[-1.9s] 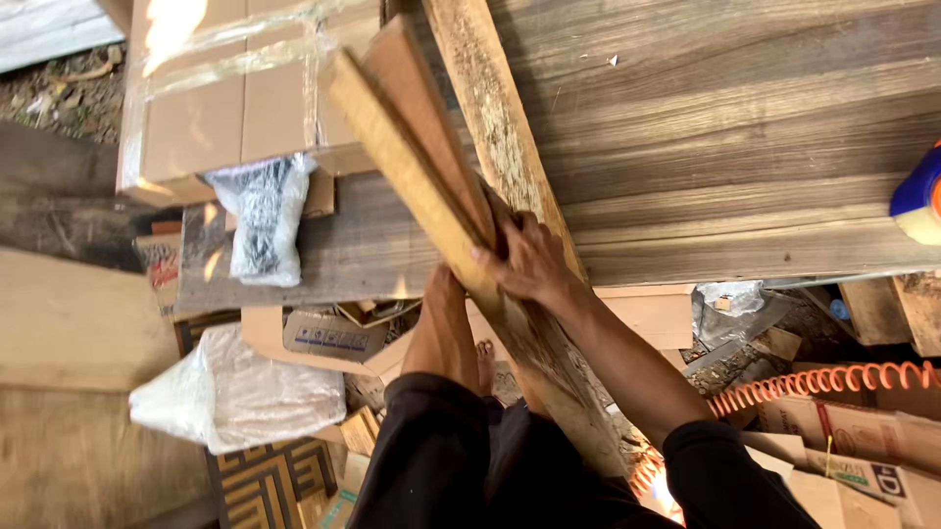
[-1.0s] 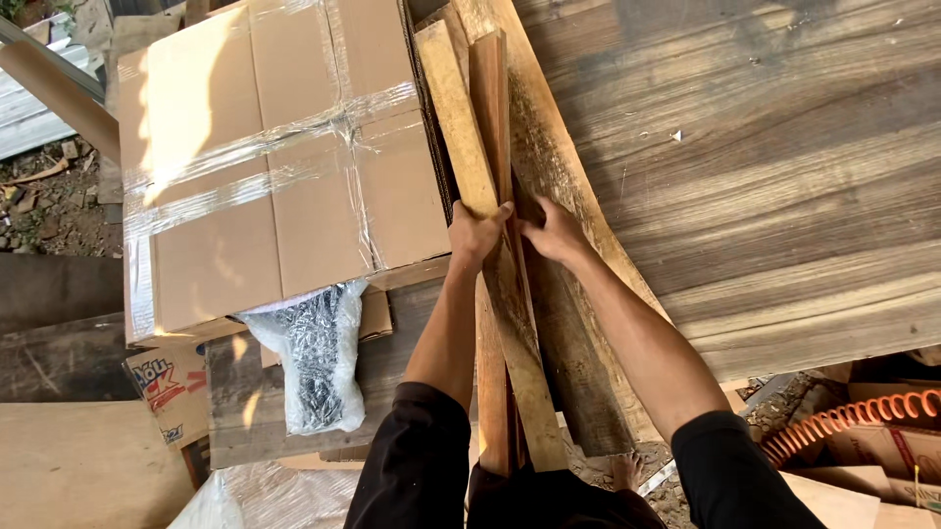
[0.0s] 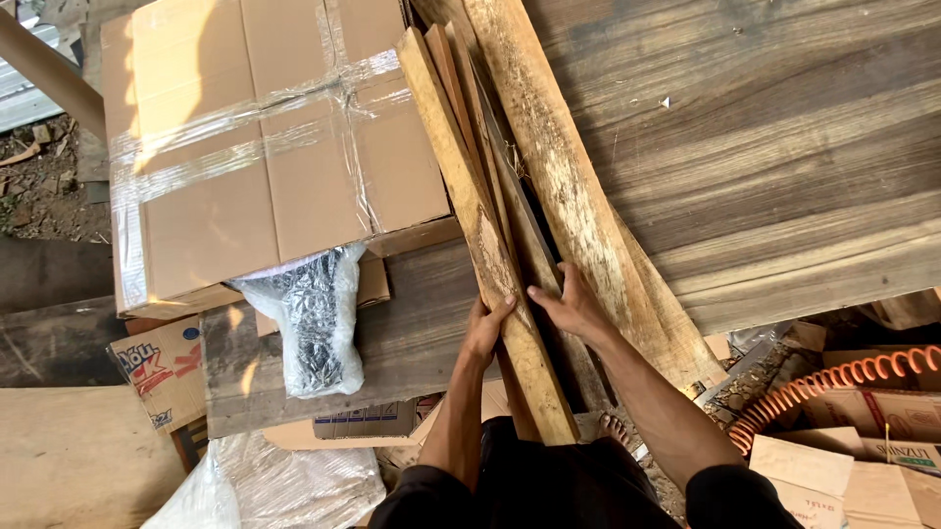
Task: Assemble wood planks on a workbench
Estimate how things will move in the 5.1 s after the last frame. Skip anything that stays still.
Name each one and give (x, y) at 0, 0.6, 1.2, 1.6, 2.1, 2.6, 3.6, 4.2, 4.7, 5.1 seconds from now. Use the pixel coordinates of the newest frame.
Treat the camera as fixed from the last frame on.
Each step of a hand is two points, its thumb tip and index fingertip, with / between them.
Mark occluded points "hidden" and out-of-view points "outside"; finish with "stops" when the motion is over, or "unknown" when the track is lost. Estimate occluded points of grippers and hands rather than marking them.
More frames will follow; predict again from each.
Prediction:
bundle of narrow wooden slats: (490, 235) (467, 235) (314, 204) (310, 232) (283, 219) (305, 218) stops
weathered grey plank: (532, 228) (510, 223) (360, 192) (364, 189) (355, 193) stops
wide orange-tan plank with white speckles: (566, 169) (566, 169) (566, 169) (566, 169) (550, 141) (545, 145) (603, 130) (616, 100) (666, 86) (679, 92)
wide pale plank with dark knots: (654, 294) (654, 294) (654, 294) (654, 294) (654, 294) (501, 108) (635, 123) (694, 88) (713, 70) (697, 83)
left hand: (518, 294)/(505, 287) (493, 316)/(480, 290) (324, 247)/(330, 241) (318, 252)/(319, 254) (425, 261)/(363, 233) (662, 309)/(569, 286) (710, 255)/(625, 243) (667, 223)/(627, 194) (694, 225)/(654, 196) (690, 227)/(658, 214)
right hand: (530, 291)/(561, 271) (517, 313)/(532, 277) (374, 246)/(381, 213) (378, 240)/(397, 209) (570, 261)/(614, 220) (644, 314)/(654, 304) (692, 301)/(672, 265) (706, 215)/(713, 206) (707, 203)/(709, 187) (688, 216)/(684, 193)

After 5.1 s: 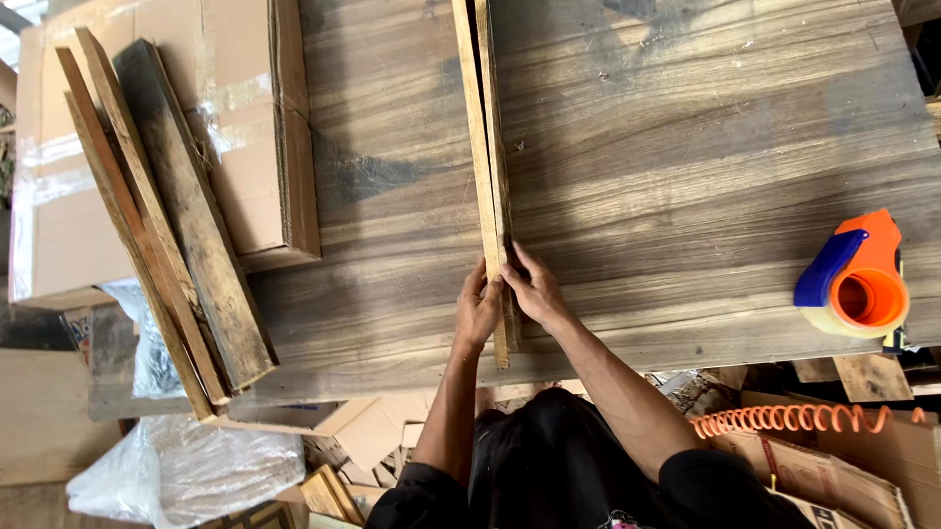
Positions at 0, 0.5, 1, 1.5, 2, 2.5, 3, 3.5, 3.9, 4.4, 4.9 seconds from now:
wide orange-tan plank with white speckles: (479, 147) (487, 140) (479, 150) (463, 146) (452, 136) (476, 151) stops
wide pale plank with dark knots: (497, 140) (506, 138) (520, 144) (530, 144) (541, 142) (552, 137) stops
left hand: (501, 277)/(485, 257) (513, 278)/(490, 262) (498, 277)/(483, 265) (477, 265)/(465, 256) (522, 296)/(509, 267) (698, 497)/(725, 472) outside outside outside outside outside
right hand: (502, 266)/(512, 240) (516, 261)/(526, 239) (538, 265)/(551, 230) (545, 294)/(563, 250) (573, 308)/(596, 276) (709, 477)/(747, 476) outside outside outside outside outside

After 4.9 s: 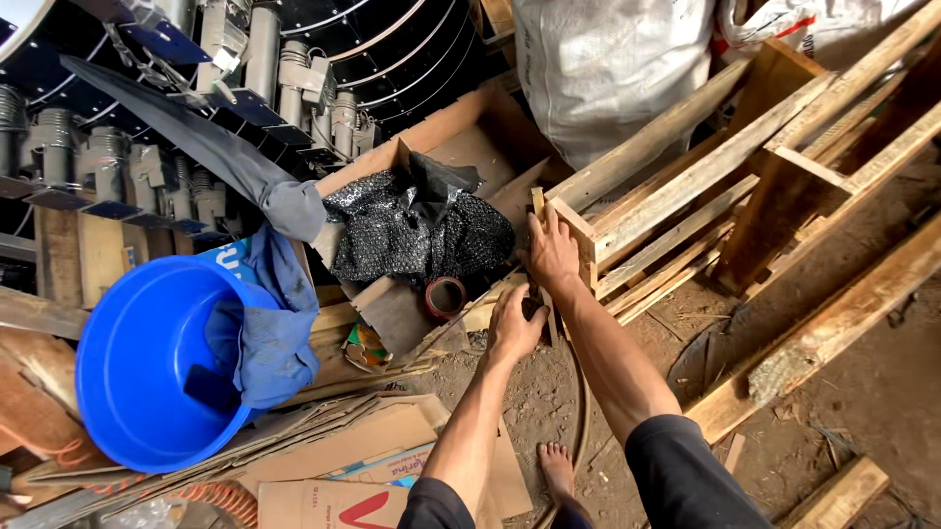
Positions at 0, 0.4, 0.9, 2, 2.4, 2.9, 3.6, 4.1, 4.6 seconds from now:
dark brown plank paired with notched light plank: (541, 257) (546, 271) (555, 299) outside outside outside outside outside outside
left hand: (545, 311)/(529, 289) (536, 299)/(513, 275) (509, 360)/(480, 329) outside outside outside outside outside outside
right hand: (517, 255)/(533, 217) (510, 239)/(534, 214) (530, 315)/(528, 282) outside outside outside outside outside outside

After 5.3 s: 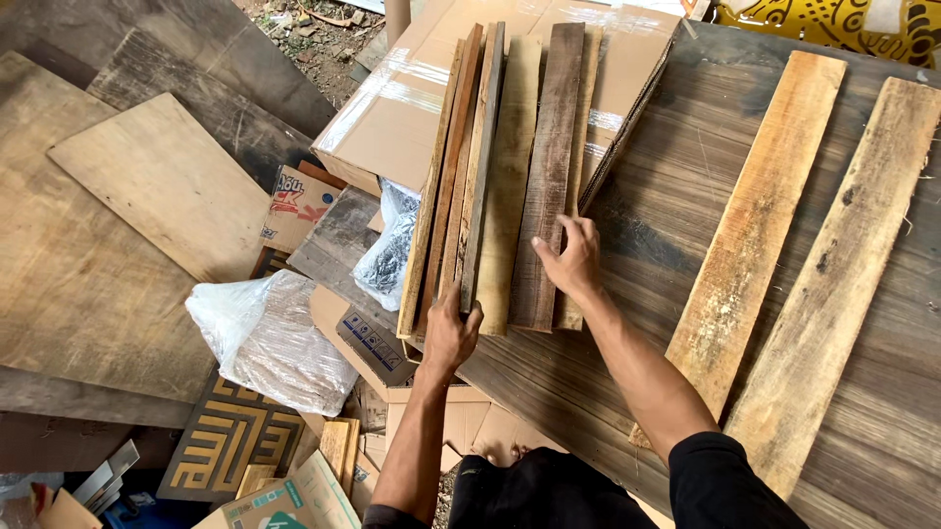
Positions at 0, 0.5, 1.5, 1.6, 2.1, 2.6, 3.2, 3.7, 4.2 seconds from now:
weathered grey plank: (481, 169) (505, 182) (844, 380) (859, 411) (897, 417) (928, 406) (838, 358) (845, 339) (845, 339)
left hand: (478, 310)/(468, 286) (515, 329)/(500, 286) (636, 414)/(685, 436) (645, 414)/(693, 446) (702, 403)/(725, 427) outside/(784, 520) (768, 450)/(753, 373) (872, 518)/(892, 456) outside
right hand: (539, 240)/(559, 218) (491, 259)/(512, 236) (764, 416)/(784, 430) (766, 418)/(792, 428) (800, 438)/(830, 441) (864, 493)/(916, 481) (774, 412)/(787, 405) (911, 503)/outside outside

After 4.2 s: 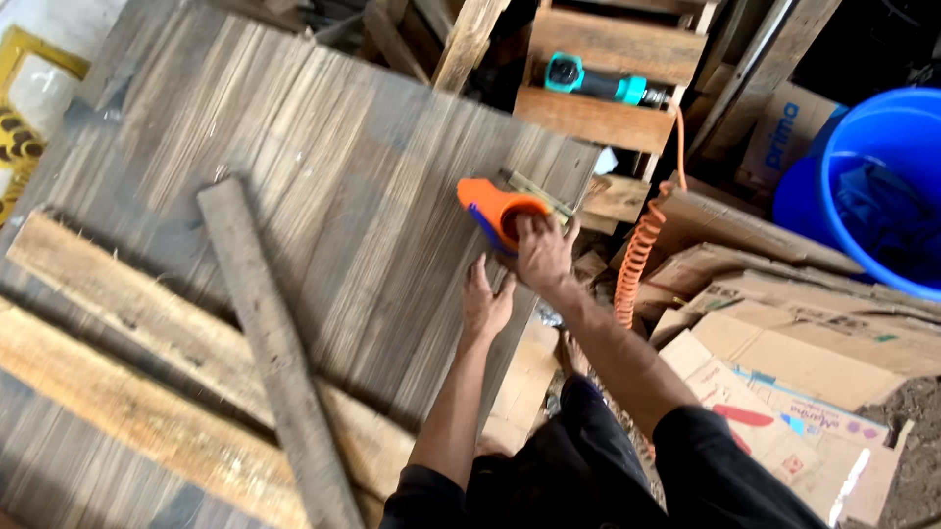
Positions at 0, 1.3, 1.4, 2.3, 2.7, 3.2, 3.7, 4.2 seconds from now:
orange and blue tape dispenser: (507, 215) (613, 148) (608, 148) (622, 153) (572, 101) (477, 113) (482, 118) (553, 118)
left hand: (511, 278)/(483, 253) (599, 169)/(572, 139) (600, 167)/(573, 136) (602, 163)/(575, 137) (594, 143)/(544, 123) (516, 196)/(473, 172) (524, 198)/(487, 169) (588, 190)/(555, 161)
right hand: (512, 255)/(520, 224) (613, 172)/(617, 161) (608, 172)/(611, 162) (619, 177)/(627, 170) (579, 134)/(584, 121) (483, 154)/(477, 130) (496, 160)/(484, 131) (561, 163)/(551, 138)

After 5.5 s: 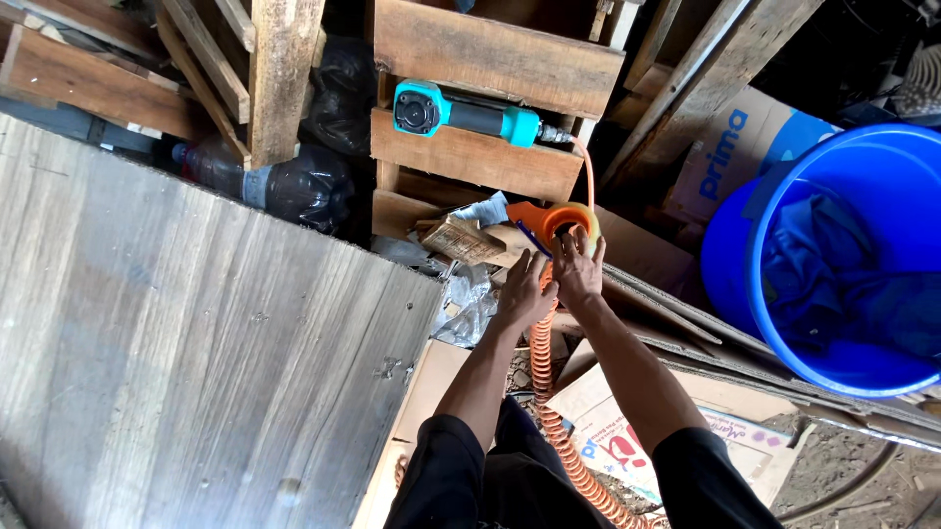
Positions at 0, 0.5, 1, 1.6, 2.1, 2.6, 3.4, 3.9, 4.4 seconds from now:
orange and blue tape dispenser: (554, 226) (553, 226) (540, 241) stops
teal pneumatic nail gun: (466, 118) (466, 118) (466, 118) (466, 124) (475, 137) (396, 323) outside (154, 428) (109, 506)
orange coiled air hose: (541, 375) (541, 375) (541, 375) (541, 375) (507, 357) outside outside outside outside
left hand: (560, 286)/(543, 251) (543, 279)/(531, 243) (515, 207)/(476, 183) (439, 179)/(403, 175) (439, 203)/(406, 196) (359, 401)/(365, 322) outside outside outside
right hand: (564, 265)/(555, 247) (540, 265)/(548, 225) (477, 163)/(482, 107) (470, 149)/(484, 131) (492, 173)/(508, 148) (444, 373)/(469, 330) outside (182, 452)/(161, 435) outside/(36, 511)

